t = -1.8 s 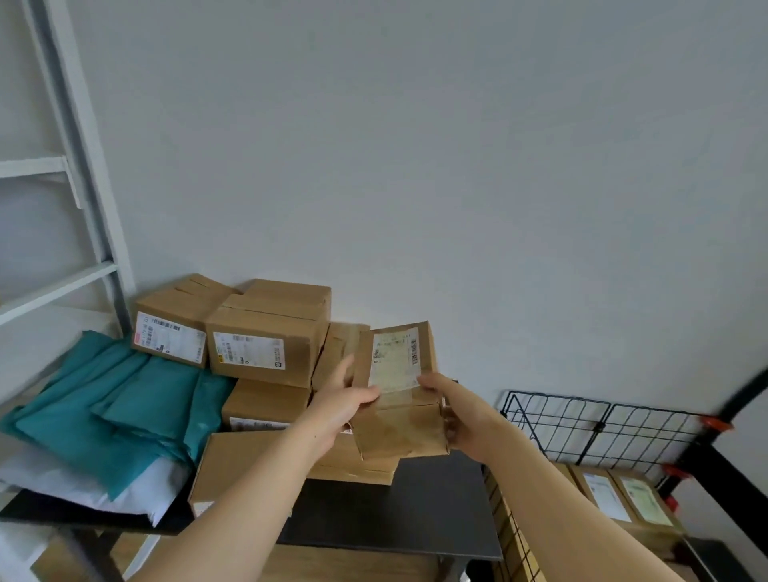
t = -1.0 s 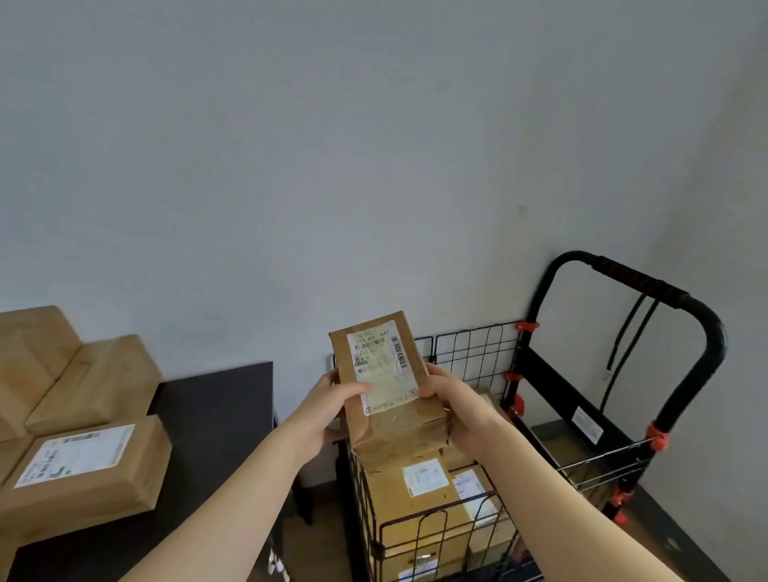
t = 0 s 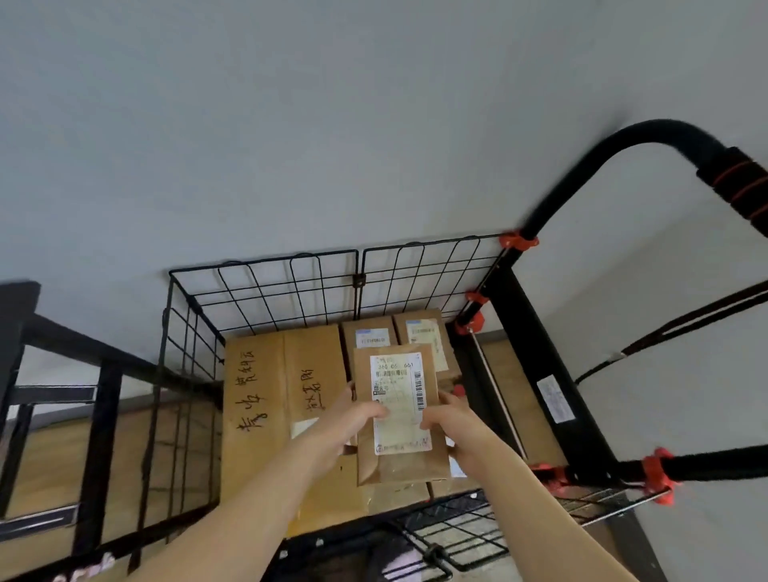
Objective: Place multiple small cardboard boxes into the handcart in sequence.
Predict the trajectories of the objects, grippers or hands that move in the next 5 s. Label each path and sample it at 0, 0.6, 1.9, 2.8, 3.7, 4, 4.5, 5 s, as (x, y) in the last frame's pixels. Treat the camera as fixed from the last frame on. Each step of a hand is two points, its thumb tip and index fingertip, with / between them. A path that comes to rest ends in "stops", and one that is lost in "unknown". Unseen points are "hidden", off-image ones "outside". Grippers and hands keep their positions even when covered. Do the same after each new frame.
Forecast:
taped cardboard box with yellowed label: (400, 413) (399, 456) (393, 446) stops
left hand: (391, 415)/(379, 392) (390, 441)/(381, 441) (338, 421)/(334, 407) outside unknown
right hand: (423, 429)/(416, 394) (413, 450)/(408, 444) (422, 403)/(416, 410) outside unknown

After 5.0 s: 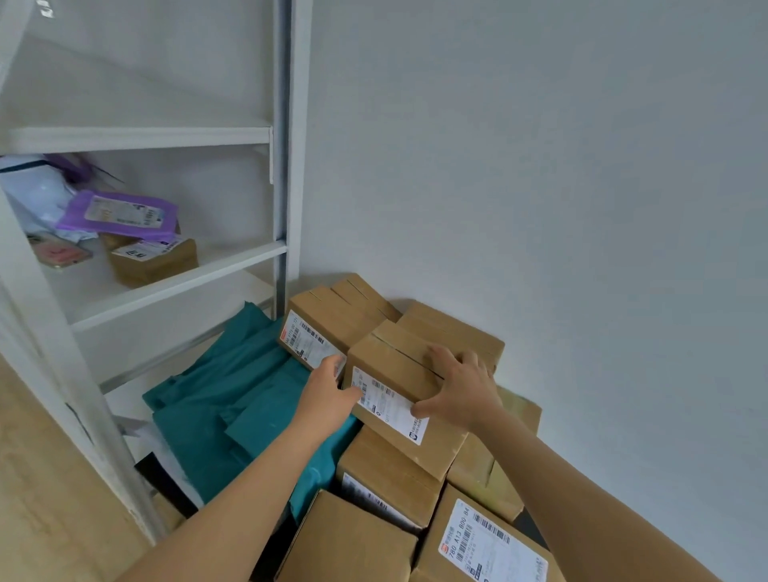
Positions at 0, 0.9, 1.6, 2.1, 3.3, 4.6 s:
cardboard box with yellow-logo label: (406, 394) (472, 390) outside outside outside outside
left hand: (358, 384)/(346, 351) (431, 365)/(433, 364) outside outside outside outside
right hand: (414, 408)/(428, 343) (509, 391)/(517, 381) outside outside outside outside

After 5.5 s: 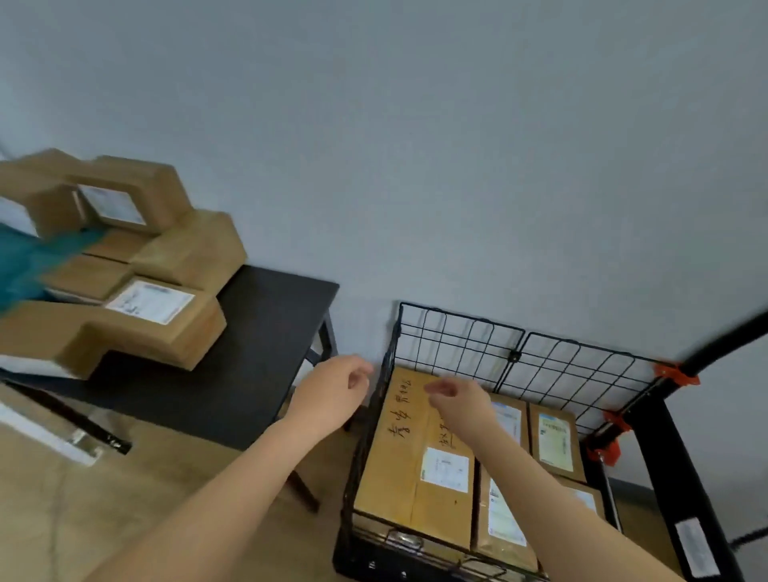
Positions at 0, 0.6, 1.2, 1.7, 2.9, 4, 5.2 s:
cardboard box with white and red label: (160, 320) (160, 320) (166, 323) (186, 336) (237, 324) (449, 363) (416, 380)
left hand: (365, 374)/(377, 365) (120, 368)/(130, 350) (99, 325)/(101, 296) (103, 320)/(98, 292) (186, 299)/(182, 299) (439, 339)/(436, 332) (410, 369)/(411, 345)
right hand: (435, 392)/(421, 383) (207, 342)/(196, 339) (145, 331)/(171, 280) (166, 355)/(187, 292) (179, 362)/(247, 299) (471, 359)/(477, 350) (434, 394)/(444, 380)

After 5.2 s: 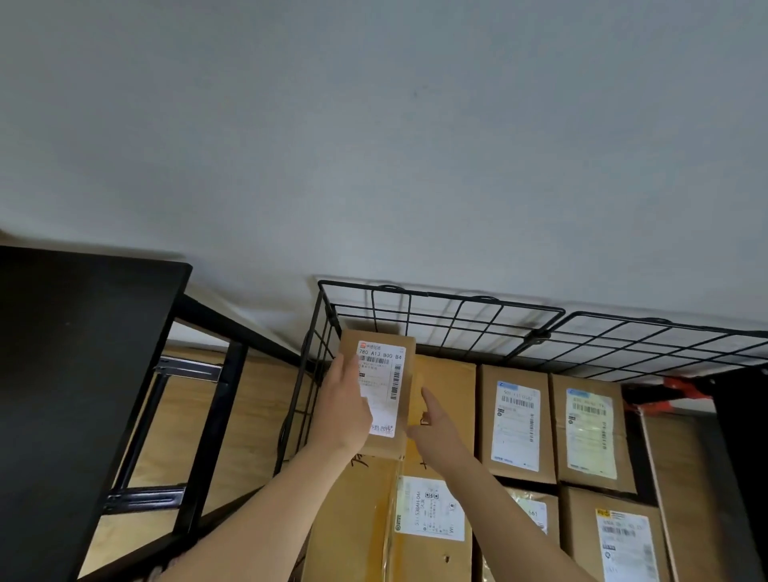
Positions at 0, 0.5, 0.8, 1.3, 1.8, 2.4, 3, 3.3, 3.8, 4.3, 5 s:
cardboard box with yellowish tape: outside outside outside outside outside outside outside outside outside (257, 330) (495, 414)
left hand: (359, 392)/(358, 344) (369, 387)/(386, 350) (241, 379)/(270, 324) outside outside outside outside outside outside outside/(95, 326) (442, 449)/(425, 385)
right hand: (404, 425)/(422, 383) (455, 423)/(438, 397) (366, 393)/(339, 368) outside outside outside outside outside outside (54, 496)/(191, 401) (539, 467)/(548, 431)

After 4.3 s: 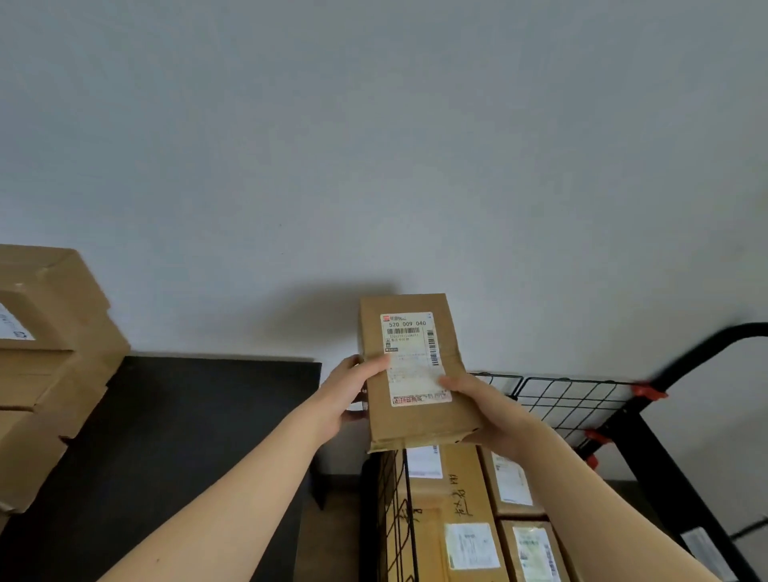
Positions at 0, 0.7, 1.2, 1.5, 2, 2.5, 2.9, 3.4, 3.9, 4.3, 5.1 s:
cardboard box with yellowish tape: (416, 371) (504, 440) (480, 459) (477, 458) (478, 454) stops
cardboard box with yellow-logo label: (46, 294) (46, 294) (46, 294) (46, 294) (46, 294) (46, 294) (46, 294) (46, 294) (46, 294) (46, 294) (29, 307)
left hand: (391, 356)/(385, 360) (488, 445)/(467, 418) (473, 485)/(456, 438) (469, 484)/(456, 437) (467, 478)/(457, 435) (453, 462)/(449, 424) (404, 458)/(403, 416) (158, 525)/(165, 456) outside outside outside
right hand: (433, 384)/(430, 379) (534, 451)/(532, 441) (500, 465)/(499, 461) (499, 461)/(497, 456) (504, 462)/(505, 459) (515, 454)/(505, 437) (457, 455)/(442, 434) (257, 484)/(239, 467) (70, 456)/(51, 435) (44, 309)/(39, 282) outside/(34, 249)

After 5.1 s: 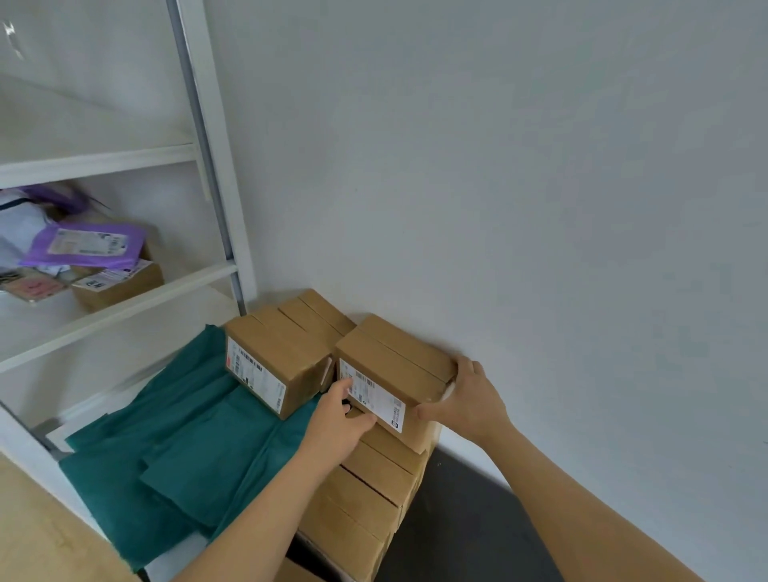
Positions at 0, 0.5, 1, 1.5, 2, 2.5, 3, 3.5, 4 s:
cardboard box with yellow-logo label: (395, 380) (425, 403) (494, 530) outside outside outside outside outside outside
left hand: (375, 415)/(354, 374) (379, 398)/(351, 390) (477, 540)/(485, 523) outside outside outside outside outside outside
right hand: (412, 406)/(449, 356) (463, 430)/(500, 390) outside outside outside outside outside outside outside

